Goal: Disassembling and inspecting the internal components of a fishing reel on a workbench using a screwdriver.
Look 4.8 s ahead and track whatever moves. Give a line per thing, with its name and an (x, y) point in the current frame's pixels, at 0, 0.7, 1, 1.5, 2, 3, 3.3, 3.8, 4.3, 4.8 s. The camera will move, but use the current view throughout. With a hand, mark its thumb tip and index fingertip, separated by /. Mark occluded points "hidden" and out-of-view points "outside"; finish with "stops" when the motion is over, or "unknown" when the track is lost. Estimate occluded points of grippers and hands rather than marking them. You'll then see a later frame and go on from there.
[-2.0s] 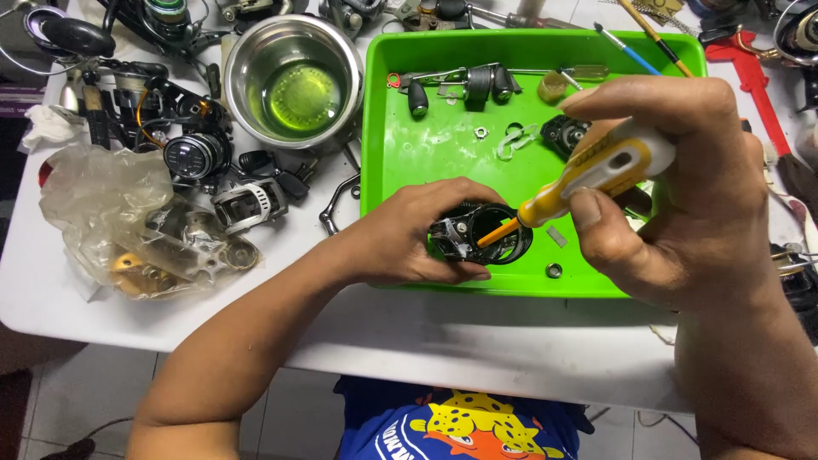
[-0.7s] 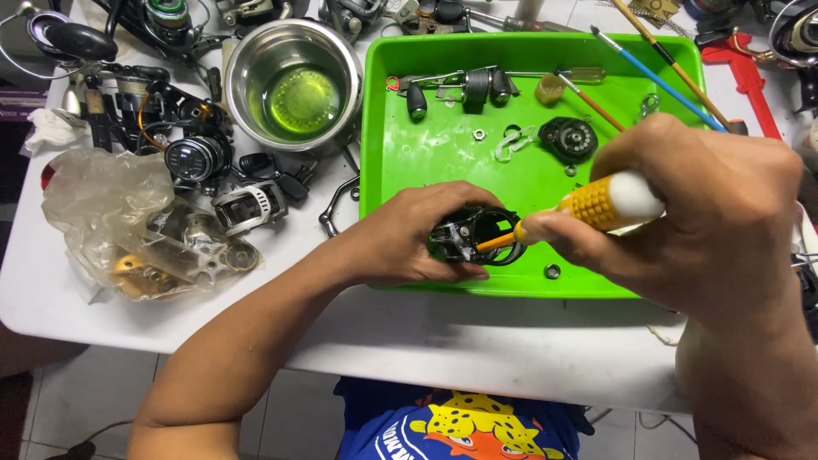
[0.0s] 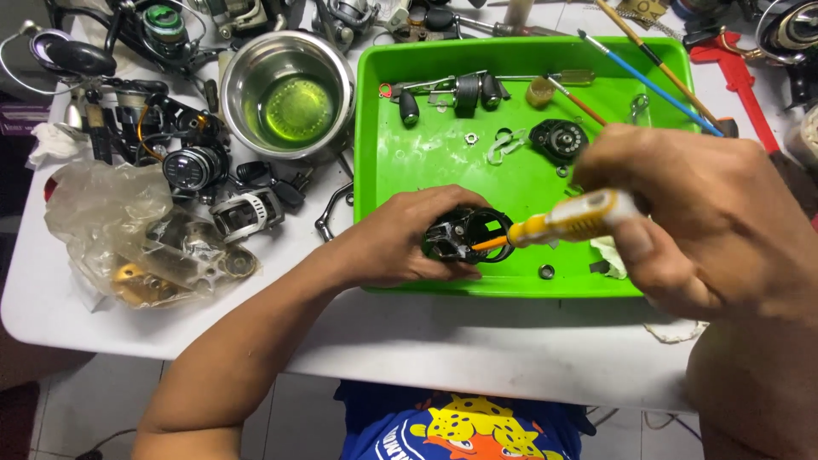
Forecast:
black baitcasting reel body: (468, 236) (471, 235) (472, 235) (471, 234) (469, 231) (469, 234) (468, 234) (467, 231) (465, 221) (457, 194)
yellow and white screwdriver: (537, 229) (556, 228) (560, 233) (551, 223) (546, 222) (551, 230) (549, 234) (547, 225) (642, 121) (516, 131)
left hand: (474, 280)/(487, 211) (476, 284)/(488, 211) (475, 283)/(487, 209) (477, 284)/(489, 210) (474, 282)/(489, 208) (474, 282)/(488, 210) (473, 281)/(489, 210) (474, 278)/(491, 205) (444, 245)/(460, 182) (446, 232)/(444, 160)
right hand: (620, 217)/(580, 176) (614, 251)/(631, 191) (583, 248)/(682, 209) (624, 226)/(604, 158) (622, 214)/(611, 146) (593, 231)/(645, 202) (562, 246)/(669, 217) (575, 231)/(598, 165) (778, 21)/(727, 78) (484, 201)/(476, 141)

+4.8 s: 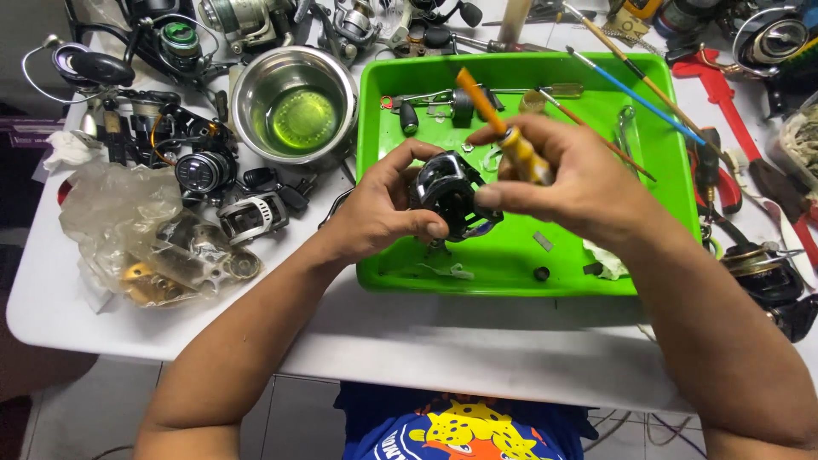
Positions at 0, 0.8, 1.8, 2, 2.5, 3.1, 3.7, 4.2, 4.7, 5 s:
black baitcasting reel body: (455, 195) (424, 177) (404, 185) (406, 185) (408, 188) (416, 192) (406, 175) (436, 201) (465, 184) (466, 191)
yellow and white screwdriver: (509, 135) (465, 152) (474, 211) (474, 212) (476, 212) (477, 219) (510, 219) (498, 202) (530, 180) (516, 196)
left hand: (445, 230)/(442, 164) (374, 145)/(424, 126) (368, 132)/(417, 143) (370, 132)/(421, 143) (374, 134)/(422, 145) (391, 144)/(418, 144) (370, 141)/(409, 129) (409, 214)/(427, 129) (413, 183)/(408, 126) (429, 188)/(439, 134)
right hand: (480, 200)/(472, 145) (443, 203)/(471, 176) (489, 238)/(478, 203) (488, 237)/(477, 206) (497, 229)/(476, 206) (484, 247)/(479, 215) (510, 246)/(507, 226) (461, 243)/(465, 207) (480, 223)/(501, 177) (457, 226)/(498, 166)

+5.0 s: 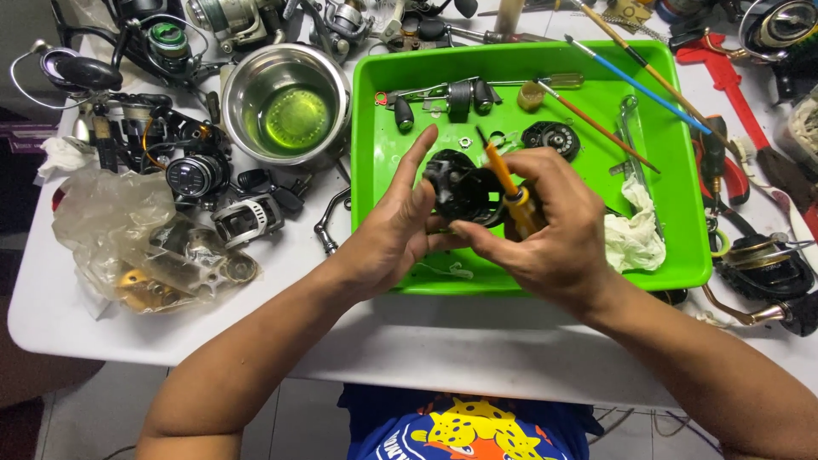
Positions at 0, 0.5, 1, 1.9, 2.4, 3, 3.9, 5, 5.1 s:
black baitcasting reel body: (463, 190) (351, 130) (309, 120) (389, 179) (438, 221) (452, 215) (457, 221) stops
yellow and white screwdriver: (514, 194) (530, 168) (397, 242) (546, 168) (550, 203) (556, 208) (531, 227) (535, 200) (533, 197)
tiny metal screw: hidden (415, 195) hidden hidden (471, 199) (472, 199) hidden hidden hidden
left hand: (423, 188)/(435, 131) (292, 111)/(348, 72) (216, 83)/(328, 64) (347, 192)/(419, 118) (461, 284)/(472, 169) (490, 272)/(449, 146) (500, 261)/(446, 174) (487, 243)/(453, 172) (493, 246)/(454, 169)
right hand: (454, 226)/(495, 164) (502, 168)/(482, 166) (403, 247)/(382, 231) (469, 188)/(478, 175) (469, 206)/(483, 193) (476, 201)/(490, 190) (465, 208)/(474, 200) (472, 207)/(473, 208) (471, 204)/(472, 205)

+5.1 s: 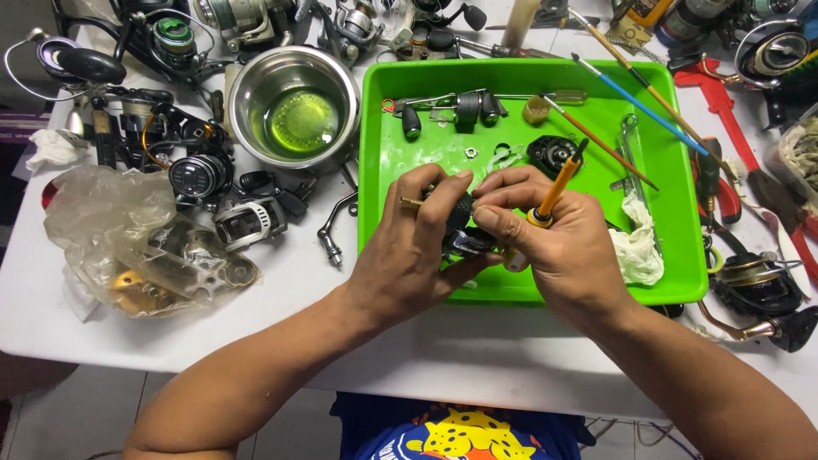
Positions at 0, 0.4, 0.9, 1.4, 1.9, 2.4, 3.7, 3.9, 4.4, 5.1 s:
yellow and white screwdriver: (542, 212) (538, 210) (536, 210) (550, 207) (546, 208) (542, 213) (550, 185) (576, 174) (566, 210) (558, 208)
left hand: (499, 258)/(465, 181) (495, 255)/(463, 175) (501, 266)/(467, 177) (487, 277)/(476, 180) (484, 269)/(477, 181) (485, 273)/(477, 183) (459, 240)/(476, 178) (477, 245)/(473, 177) (488, 256)/(463, 184) (492, 260)/(464, 185)
right hand: (480, 216)/(480, 217) (478, 218)/(476, 209) (480, 218)/(481, 209) (485, 224)/(492, 219) (485, 227)/(489, 220) (483, 229)/(487, 222) (555, 214)/(535, 180) (581, 210)/(566, 154) (598, 226)/(583, 196) (589, 224)/(572, 193)

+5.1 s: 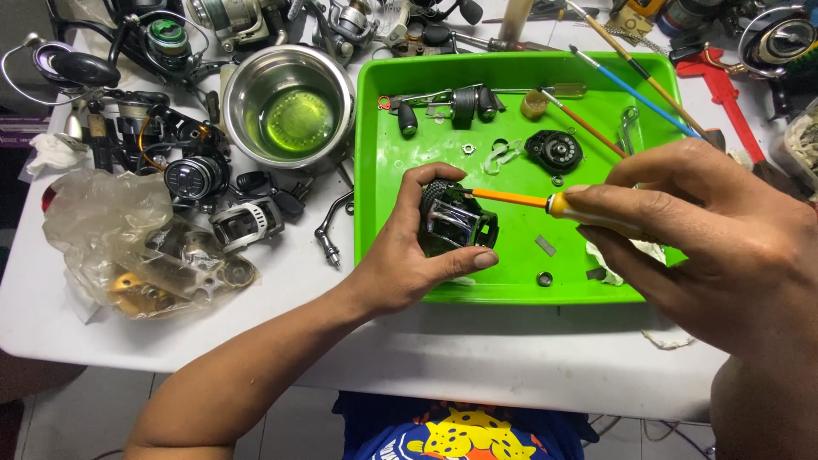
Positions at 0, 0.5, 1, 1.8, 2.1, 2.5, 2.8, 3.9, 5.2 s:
black baitcasting reel body: (458, 218) (457, 219) (456, 218) (453, 221) (454, 220) (457, 225) (457, 227) (444, 211) (433, 202)
yellow and white screwdriver: (555, 204) (554, 205) (551, 208) (543, 209) (542, 211) (550, 214) (556, 213) (537, 214) (524, 212)
left hand: (489, 259)/(461, 182) (488, 258)/(462, 182) (490, 260)/(459, 179) (488, 254)/(464, 181) (485, 249)/(465, 184) (487, 259)/(469, 190) (490, 264)/(472, 187) (482, 246)/(445, 160) (468, 228)/(431, 150)
right hand: (587, 221)/(569, 189) (586, 220)/(565, 190) (581, 225)/(566, 191) (571, 224)/(557, 203) (573, 227)/(547, 215) (590, 242)/(558, 218) (579, 233)/(566, 205) (543, 224)/(546, 202) (527, 242)/(546, 205)

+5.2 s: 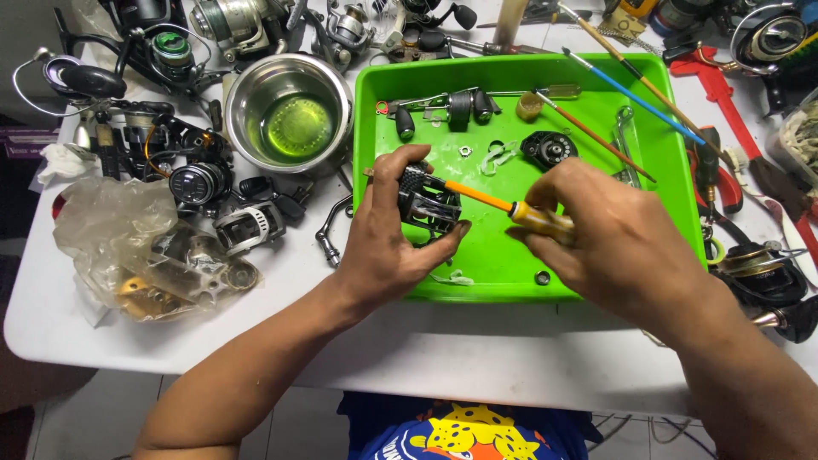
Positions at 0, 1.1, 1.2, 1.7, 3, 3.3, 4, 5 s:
black baitcasting reel body: (428, 202) (428, 201) (428, 203) (428, 204) (432, 214) (432, 215) (429, 197) (505, 172)
left hand: (463, 227)/(425, 152) (461, 225)/(424, 151) (460, 228)/(426, 152) (458, 228)/(426, 153) (462, 240)/(431, 164) (462, 239)/(433, 166) (471, 237)/(403, 124) (460, 248)/(430, 138)
right hand: (521, 240)/(539, 203) (502, 253)/(531, 201) (505, 230)/(529, 206) (506, 231)/(514, 206) (510, 235)/(506, 218) (517, 221)/(501, 209) (485, 223)/(483, 171) (532, 138)/(475, 175)

